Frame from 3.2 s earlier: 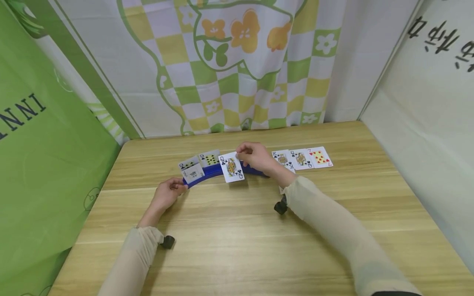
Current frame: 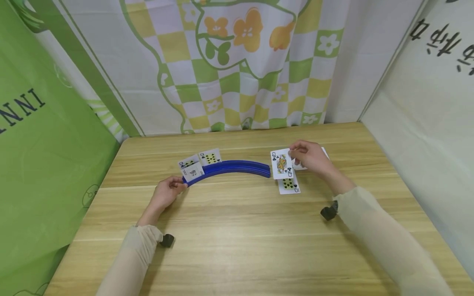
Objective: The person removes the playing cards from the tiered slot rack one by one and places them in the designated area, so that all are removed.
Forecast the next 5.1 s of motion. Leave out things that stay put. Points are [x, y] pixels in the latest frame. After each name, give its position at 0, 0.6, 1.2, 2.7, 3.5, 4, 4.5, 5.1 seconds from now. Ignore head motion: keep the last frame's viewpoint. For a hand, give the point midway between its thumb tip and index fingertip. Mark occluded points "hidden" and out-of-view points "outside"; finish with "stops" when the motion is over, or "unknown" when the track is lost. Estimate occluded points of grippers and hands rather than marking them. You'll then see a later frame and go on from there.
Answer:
queen of clubs card: [281, 164] [294, 165] [301, 169] [309, 181] stops
right hand: [292, 151] [302, 153] [310, 157] [319, 170] [312, 162] [307, 159] [299, 158] [287, 154]

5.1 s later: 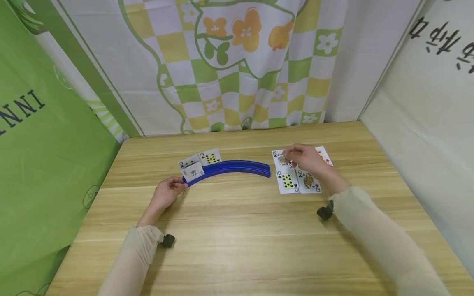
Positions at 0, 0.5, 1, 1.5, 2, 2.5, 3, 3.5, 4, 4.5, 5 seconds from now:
right hand: [287, 154] [278, 153] [270, 152] [263, 152] [255, 152] [248, 153] [240, 152] [232, 153] [228, 152] [223, 150] [221, 151]

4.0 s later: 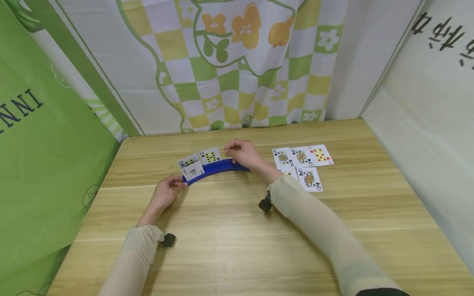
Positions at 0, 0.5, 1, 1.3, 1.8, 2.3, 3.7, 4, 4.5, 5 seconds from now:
nine of spades card: [210, 156] [210, 156] [211, 157] [212, 156] [218, 156] [228, 157] [255, 156] [259, 156] [271, 156] [282, 155]
right hand: [228, 151] [223, 149] [221, 150] [222, 148] [228, 145] [236, 145] [263, 143] [268, 143] [280, 143] [292, 142]

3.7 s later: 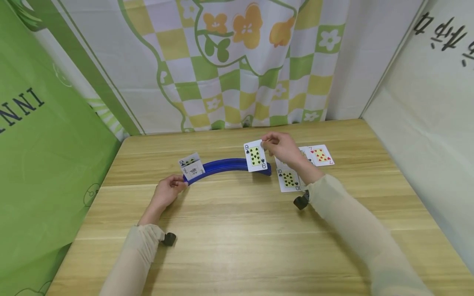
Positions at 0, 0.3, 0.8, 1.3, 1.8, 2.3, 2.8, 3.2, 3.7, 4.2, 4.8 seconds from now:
nine of spades card: [256, 155] [260, 156] [272, 156] [283, 155] [294, 155] [302, 158] [312, 162] [321, 166] [326, 171] [329, 177] [327, 179]
right hand: [264, 143] [269, 143] [281, 143] [292, 142] [304, 142] [313, 145] [322, 149] [329, 152] [333, 157] [338, 164] [338, 167]

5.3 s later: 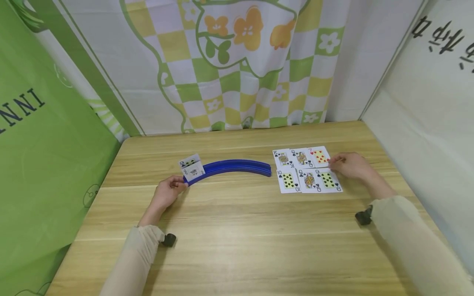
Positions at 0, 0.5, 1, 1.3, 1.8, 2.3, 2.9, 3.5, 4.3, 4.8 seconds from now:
right hand: [331, 163] [321, 161] [309, 157] [303, 156] [288, 155] [275, 155] [260, 158] [252, 160] [234, 162] [225, 162]

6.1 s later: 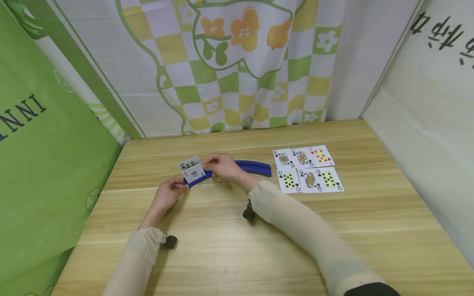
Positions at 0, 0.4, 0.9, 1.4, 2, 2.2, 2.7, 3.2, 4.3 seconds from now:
joker card: [194, 173] [194, 173] [194, 174] [196, 172] [212, 175] [215, 176] [226, 173] [238, 173] [262, 176]
right hand: [208, 165] [205, 164] [204, 167] [206, 164] [214, 162] [217, 161] [230, 159] [242, 158] [268, 161]

